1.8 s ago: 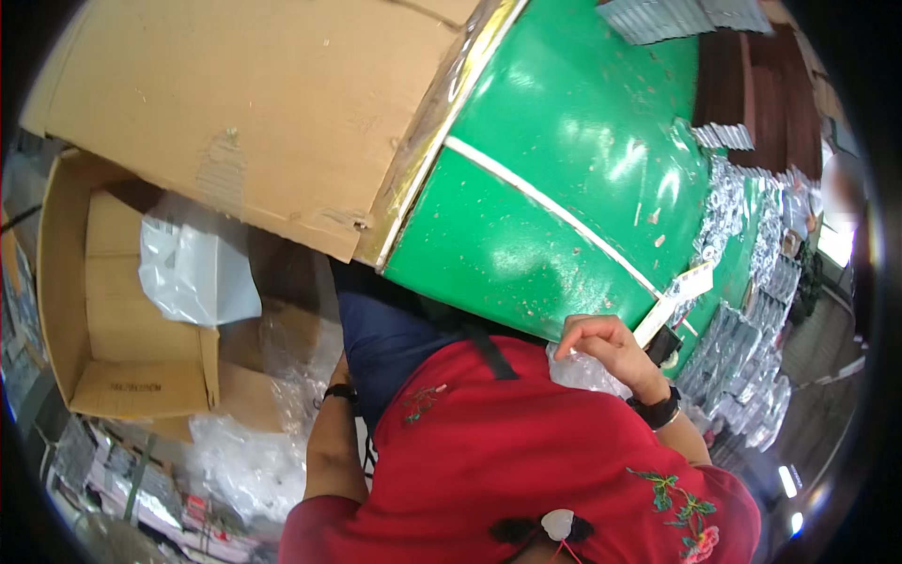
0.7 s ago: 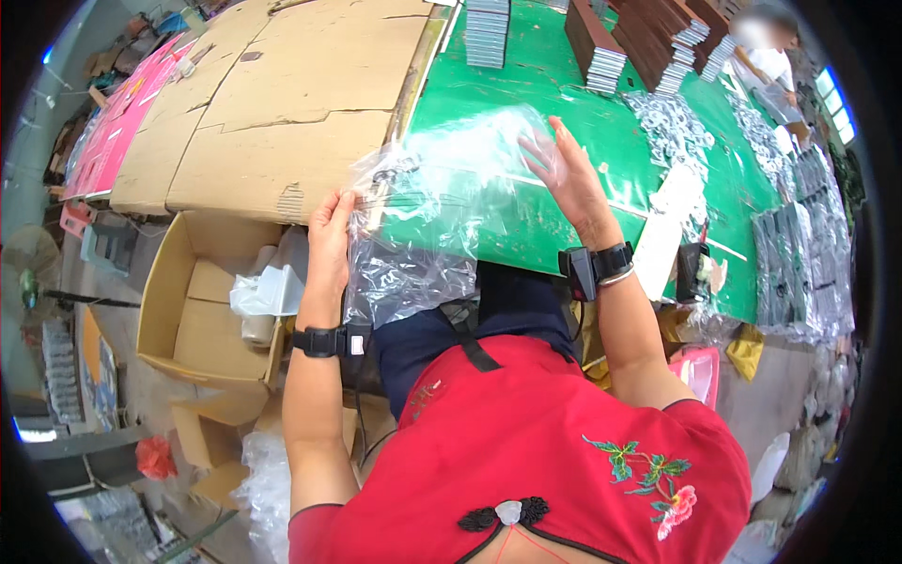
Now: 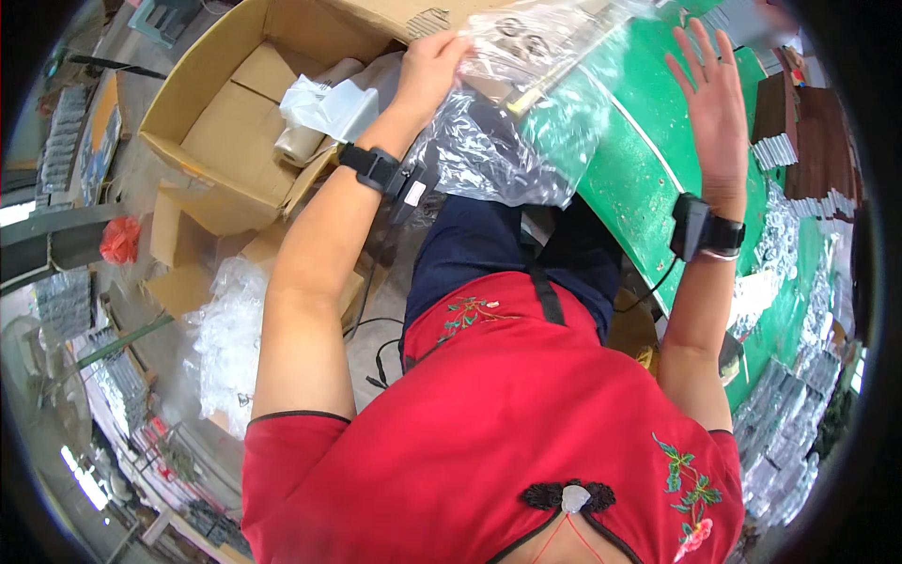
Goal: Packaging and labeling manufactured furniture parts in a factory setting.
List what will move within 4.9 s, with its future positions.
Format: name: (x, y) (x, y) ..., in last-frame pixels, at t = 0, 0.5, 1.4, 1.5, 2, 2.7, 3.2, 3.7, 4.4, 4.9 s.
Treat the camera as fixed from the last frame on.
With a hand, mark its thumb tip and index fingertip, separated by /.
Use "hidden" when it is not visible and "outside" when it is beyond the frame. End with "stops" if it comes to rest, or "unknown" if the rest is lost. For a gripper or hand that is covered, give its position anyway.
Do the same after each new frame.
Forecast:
large clear plastic bag: (521, 106) (529, 87) (221, 79) (223, 67) (276, 82) (301, 55) stops
stack of frosted printed bags: (331, 106) (331, 106) (331, 106) (340, 108) (366, 65) (564, 138) (518, 142) (523, 130) (519, 123) (530, 129)
left hand: (473, 44)/(476, 57) (490, 41)/outside (162, 67)/(158, 35) (183, 90)/(179, 44) (266, 125)/(264, 102) (496, 62)/(501, 47) (502, 49)/(491, 55) (506, 62)/(497, 62) (495, 68)/(484, 75) (462, 49)/(456, 59)
right hand: (711, 73)/(700, 38) (536, 168)/(530, 117) (399, 180)/(376, 157) (379, 179)/(362, 159) (405, 11)/(380, 10) (765, 173)/(761, 146) (590, 105)/(594, 84) (591, 111)/(593, 107) (613, 171)/(618, 175) (624, 186)/(626, 188)

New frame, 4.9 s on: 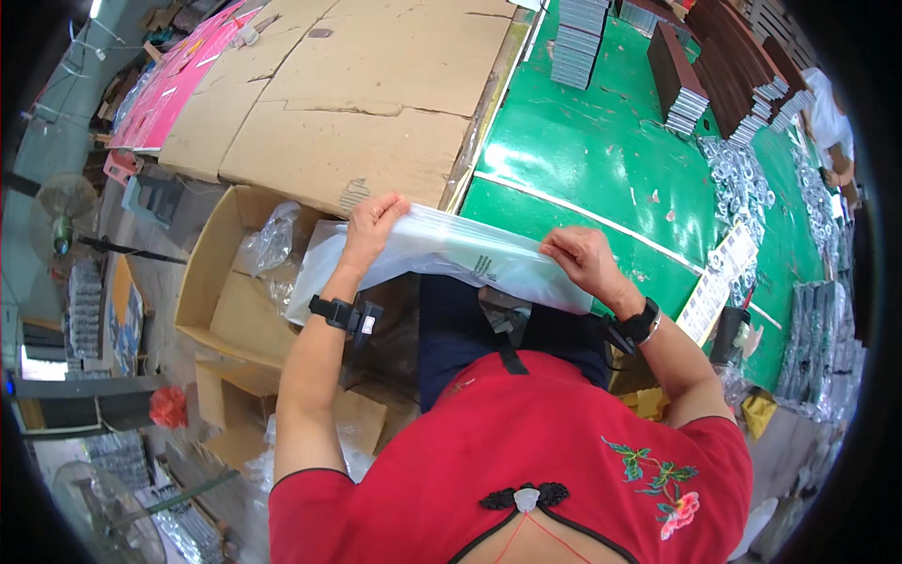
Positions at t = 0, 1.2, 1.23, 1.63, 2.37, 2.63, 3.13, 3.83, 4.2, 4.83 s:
stack of frosted printed bags: (444, 254) (374, 274) stops
single frosted printed bag: hidden (538, 193) (539, 197) (570, 225) (585, 211) (575, 215) stops
crumpled frosted plastic piece: hidden (418, 210) (398, 212) (284, 334) stops
left hand: (384, 201)/(386, 209) (391, 212)/(389, 213) (357, 219)/(355, 218) (239, 305)/(237, 307) (553, 273)/(576, 260) (558, 235)/(568, 224) (600, 259)/(606, 192) (643, 297)/(645, 278) (640, 288)/(645, 282) (593, 268)/(592, 259)
right hand: (554, 247)/(558, 248) (587, 187)/(589, 194) (594, 187)/(595, 194) (621, 208)/(629, 208) (629, 171)/(628, 175) (636, 194)/(647, 179) (711, 168)/(691, 144) (601, 154)/(601, 157) (599, 157)/(600, 155) (600, 166)/(601, 153)

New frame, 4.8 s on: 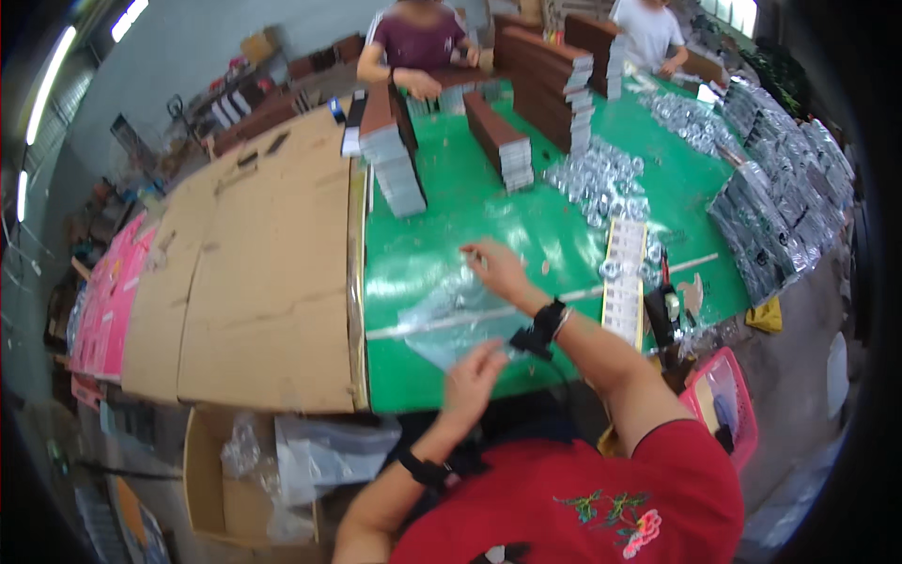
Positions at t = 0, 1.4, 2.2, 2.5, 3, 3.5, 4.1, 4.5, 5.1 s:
single frosted printed bag: (454, 321) (454, 321) (454, 321) (454, 321) (454, 321) (454, 321) (475, 287) (475, 308) (475, 341)
set of brown wooden panels: (496, 124) (495, 123) (484, 221) (451, 309) (452, 322) (452, 318) (494, 240) (506, 231) (469, 331)
left hand: (499, 356)/(498, 347) (467, 383)/(465, 351) (469, 375)/(462, 339) (463, 397)/(460, 361) (459, 378)/(454, 376) (376, 310)/(378, 304) (452, 278)/(439, 254) (457, 314)/(452, 309) (455, 365)/(461, 332)
right hand: (467, 265)/(463, 253) (499, 156)/(518, 111) (539, 280)/(538, 216) (524, 344)/(505, 287) (527, 348)/(500, 296) (528, 357)/(507, 303) (536, 319)/(538, 262) (545, 305)/(549, 252) (526, 359)/(497, 313)

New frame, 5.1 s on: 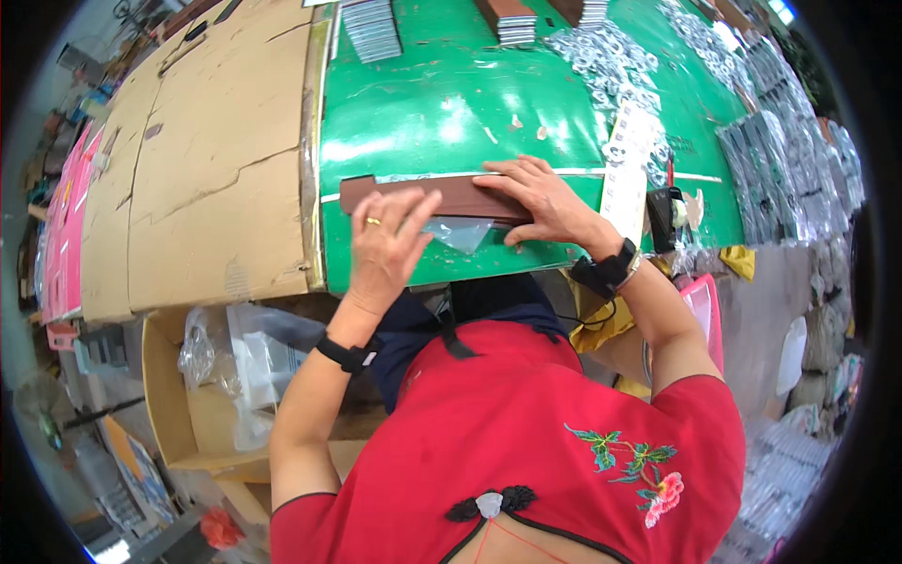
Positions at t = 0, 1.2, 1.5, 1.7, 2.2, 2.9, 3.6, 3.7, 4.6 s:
set of brown wooden panels: (444, 197) (406, 189) stops
white QR code label: hidden (594, 252) (594, 252) (594, 252) (594, 252) (610, 249) (606, 246) (597, 241) (478, 197)
left hand: (425, 238)/(435, 198) (569, 259)/(582, 243) (579, 260)/(587, 241) (581, 267)/(589, 241) (602, 266)/(607, 256) (615, 254)/(616, 243) (610, 245)/(611, 240) (608, 235)/(606, 231) (478, 220)/(441, 163)
right hand: (507, 238)/(479, 179) (630, 263)/(625, 266) (632, 259)/(624, 262) (634, 257)/(625, 260) (632, 258)/(624, 261) (614, 263)/(610, 258) (614, 264)/(617, 254) (615, 264)/(619, 251) (527, 182)/(487, 207)

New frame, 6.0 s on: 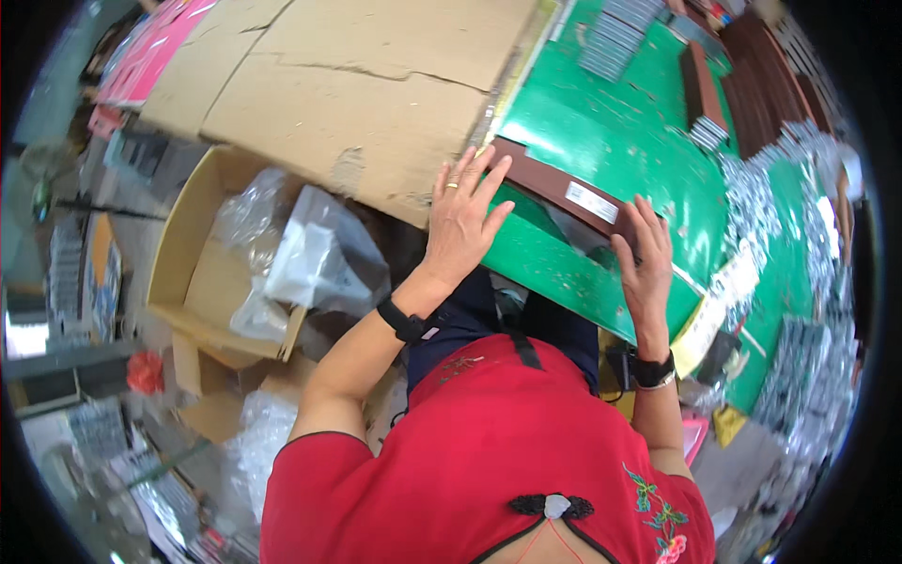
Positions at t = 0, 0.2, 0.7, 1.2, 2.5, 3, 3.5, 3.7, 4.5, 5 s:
large clear plastic bag: (254, 214) (254, 214) (253, 203) (174, 105) (401, 118) (589, 142) (531, 148) (552, 159) (570, 180) (577, 213)
single frosted printed bag: (581, 234) (581, 234) (581, 234) (565, 251) hidden hidden hidden hidden hidden hidden
set of brown wooden panels: (561, 190) (561, 188) (566, 183) (553, 208) (528, 257) (558, 188) (541, 193) (570, 208) (553, 196) (547, 228)
white QR code label: (592, 202) (588, 200) (596, 195) (566, 213) (531, 260) (535, 237) (539, 211) (570, 219) (567, 226) (547, 237)
left hand: (508, 205)/(503, 159) (399, 197)/(382, 159) (193, 207)/(196, 196) (133, 179)/(130, 151) (491, 210)/(510, 173) (534, 303)/(565, 267) (603, 354)/(615, 347) (529, 290)/(549, 258) (537, 203)/(508, 135) (522, 130)/(519, 115)
right hand: (613, 240)/(627, 205) (605, 234)/(607, 208) (606, 207)/(616, 175) (569, 236)/(591, 214) (532, 286)/(532, 245) (566, 207)/(552, 182) (535, 263)/(572, 199) (563, 249)/(579, 191) (552, 258)/(570, 177) (552, 264)/(565, 185)

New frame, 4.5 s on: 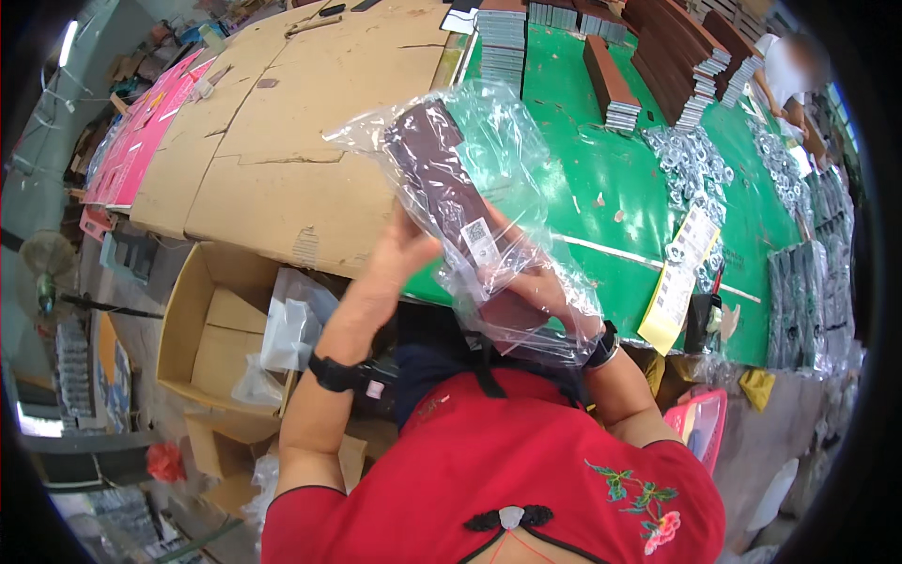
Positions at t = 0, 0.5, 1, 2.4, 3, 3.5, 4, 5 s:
large clear plastic bag: (472, 204) (483, 230) (454, 188) (510, 238) (536, 240) (533, 241) (542, 244) (527, 222)
set of brown wooden panels: (462, 223) (460, 251) (411, 203) (474, 258) (483, 266) (504, 268) stops
white QR code label: (481, 244) (461, 257) (413, 198) (489, 253) (498, 259) (490, 266) (485, 269) hidden
small packet of metal washers: (674, 252) (674, 252) (674, 252) (674, 252) (674, 252) (674, 252) (670, 245) (648, 252)
left hand: (442, 231)/(419, 184) (417, 175)/(422, 164) (330, 150)/(334, 143) (381, 230)/(397, 236) (398, 215)/(387, 201) (518, 235)/(530, 230) (511, 242)/(526, 215) (598, 238)/(634, 223)
right hand: (479, 277)/(479, 202) (477, 281)/(472, 210) (619, 245)/(606, 223) (505, 281)/(486, 227) (539, 284)/(544, 222) (623, 279)/(622, 254) (660, 246)/(660, 244) (645, 257)/(639, 251)

